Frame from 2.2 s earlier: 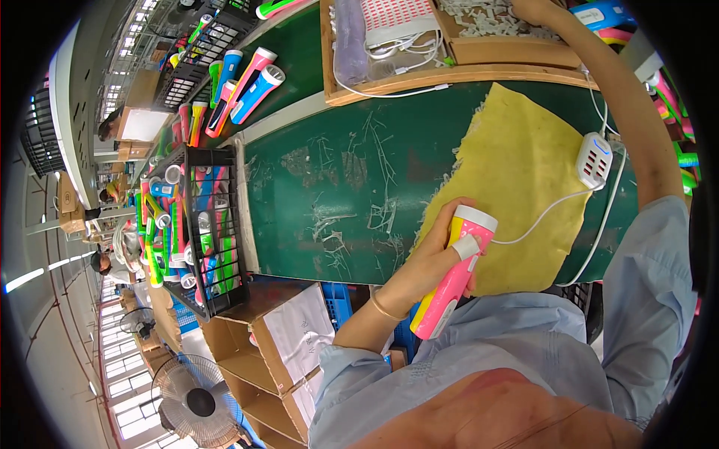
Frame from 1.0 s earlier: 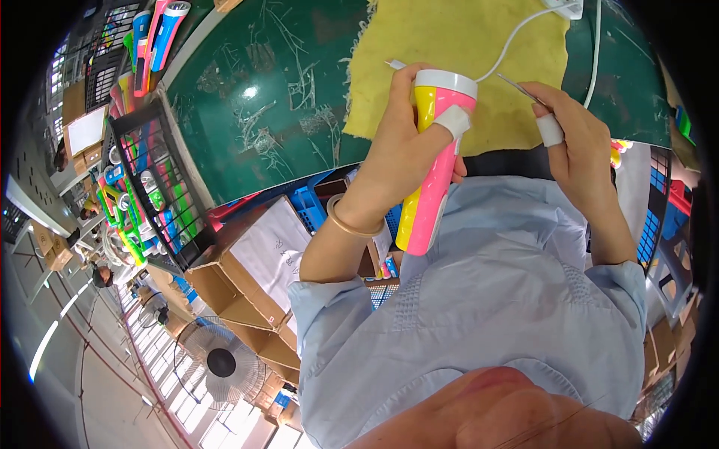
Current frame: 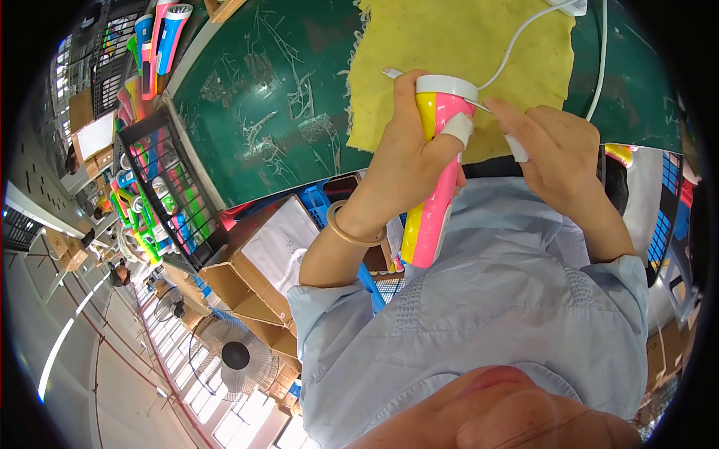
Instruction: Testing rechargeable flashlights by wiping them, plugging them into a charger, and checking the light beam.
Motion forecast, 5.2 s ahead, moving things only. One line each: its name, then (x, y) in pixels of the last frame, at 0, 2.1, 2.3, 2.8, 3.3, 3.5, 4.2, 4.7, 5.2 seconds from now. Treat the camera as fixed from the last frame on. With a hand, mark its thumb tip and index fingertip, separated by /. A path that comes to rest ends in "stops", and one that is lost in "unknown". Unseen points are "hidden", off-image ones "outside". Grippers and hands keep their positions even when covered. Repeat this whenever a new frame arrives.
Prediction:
pink and yellow flashlight: (436, 168) (471, 181) (461, 204) (449, 171) (445, 140) (425, 136) (446, 100) (439, 154) (441, 151)
white USB charging cable: (504, 59) (504, 59) (504, 59) (504, 59) (504, 59) (490, 76) (504, 32) (507, 41) (534, 11)
left hand: (464, 125)/(433, 84) (498, 164)/(456, 64) (507, 199)/(506, 125) (505, 171)/(483, 120) (485, 135)/(460, 110) (445, 92)/(448, 84) (404, 15)/(481, 13) (448, 106)/(466, 72) (478, 137)/(459, 99)
right hand: (517, 138)/(496, 101) (467, 47)/(416, 34) (504, 156)/(469, 105) (484, 122)/(458, 91) (449, 66)/(447, 57) (474, 17)/(464, 17) (440, 85)/(419, 53) (421, 85)/(398, 69) (417, 84)/(424, 49)

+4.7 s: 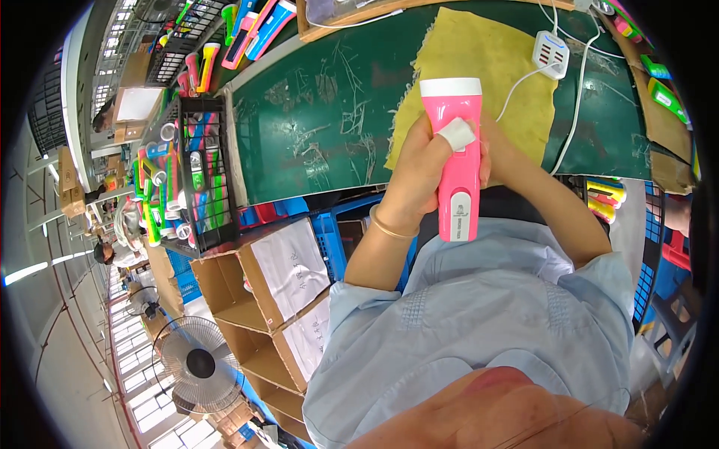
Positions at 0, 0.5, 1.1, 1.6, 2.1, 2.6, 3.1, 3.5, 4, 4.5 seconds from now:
pink and yellow flashlight: (456, 159) (456, 164) (465, 152) (382, 125) (375, 116) hidden hidden hidden hidden hidden
blue and pink flashlight: (271, 30) (271, 30) (271, 30) (271, 30) (271, 30) (271, 30) (272, 11) (442, 74) (588, 144) (456, 128)
white USB charging cable: (508, 99) (520, 73) (514, 69) (510, 74) (512, 78) (513, 82) (513, 80) (532, 86) (566, 99) (538, 95)
left hand: (467, 123)/(479, 111) (482, 156)/(471, 134) (489, 162)/(458, 117) (354, 87)/(392, 87) (357, 88)/(382, 85) (212, 6)/(219, 10) (275, 42)/(245, 33) (410, 115)/(385, 75) (442, 170)/(452, 101) (460, 94)/(480, 97)
right hand: (446, 124)/(432, 112) (450, 109)/(455, 95) (454, 103)/(463, 92) (483, 102)/(475, 94) (488, 112)/(476, 101) (481, 112)/(474, 104) (485, 110)/(476, 105) (476, 78)/(479, 3) (605, 82)/(572, 52) (520, 125)/(500, 113)

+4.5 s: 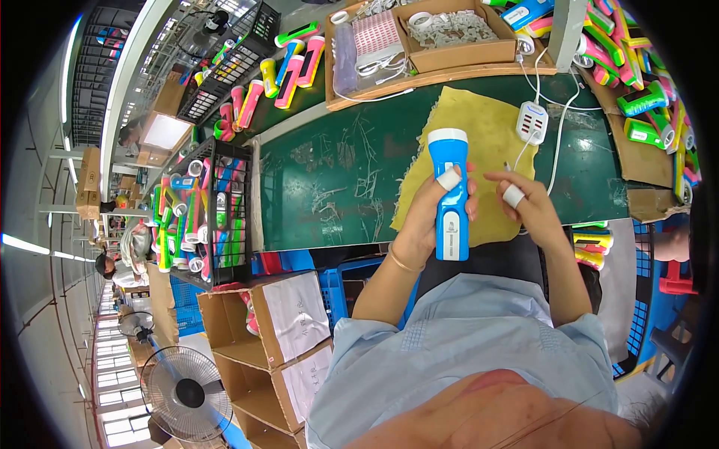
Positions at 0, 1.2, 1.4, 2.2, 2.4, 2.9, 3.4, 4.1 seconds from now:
blue and pink flashlight: (451, 194) (444, 173) (436, 172) (412, 191) (426, 190) (441, 197) (444, 196) (333, 181)
white USB charging cable: (518, 161) (497, 147) (486, 152) (505, 189) (503, 179) (504, 159) (495, 158) (493, 176)
left hand: (453, 166)/(470, 167) (441, 139)/(452, 150) (406, 140)/(438, 137) (365, 169)/(408, 147) (385, 190)/(442, 159) (451, 180)/(445, 160) (466, 199)/(437, 164) (331, 162)/(326, 165)
right hand: (503, 188)/(487, 179) (475, 178)/(475, 173) (472, 214)/(472, 198) (444, 259)/(441, 238) (444, 232)/(456, 202) (495, 191)/(489, 205) (471, 189)/(471, 197) (526, 162)/(509, 163)

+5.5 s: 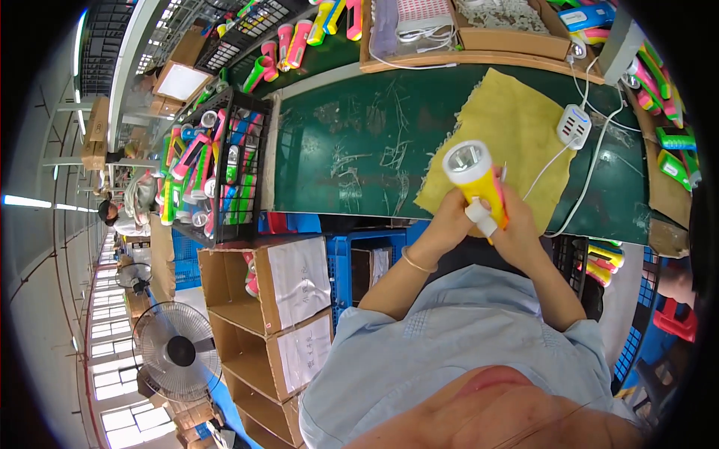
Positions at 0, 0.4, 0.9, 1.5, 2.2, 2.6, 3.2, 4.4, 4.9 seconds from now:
pink and yellow flashlight: (480, 189) (497, 147) (498, 152) (480, 125) (488, 153) (464, 156) (467, 163) (485, 169) (483, 167)
white USB charging cable: (535, 182) (535, 182) (561, 169) (548, 161) (549, 147) (547, 179) (550, 155) (544, 140) (544, 144)
left hand: (492, 196)/(495, 169) (504, 122)/(515, 125) (505, 121)/(518, 128) (490, 110)/(479, 96) (494, 121)/(502, 122) (409, 115)/(464, 105) (443, 131)/(472, 121) (514, 180)/(492, 137) (505, 177)/(486, 145)
right hand: (480, 210)/(487, 185) (518, 198)/(512, 185) (514, 204)/(509, 193) (555, 174)/(543, 160) (518, 170)/(516, 163) (491, 253)/(489, 243) (510, 198)/(511, 178) (519, 163)/(509, 171) (512, 169)/(508, 170)

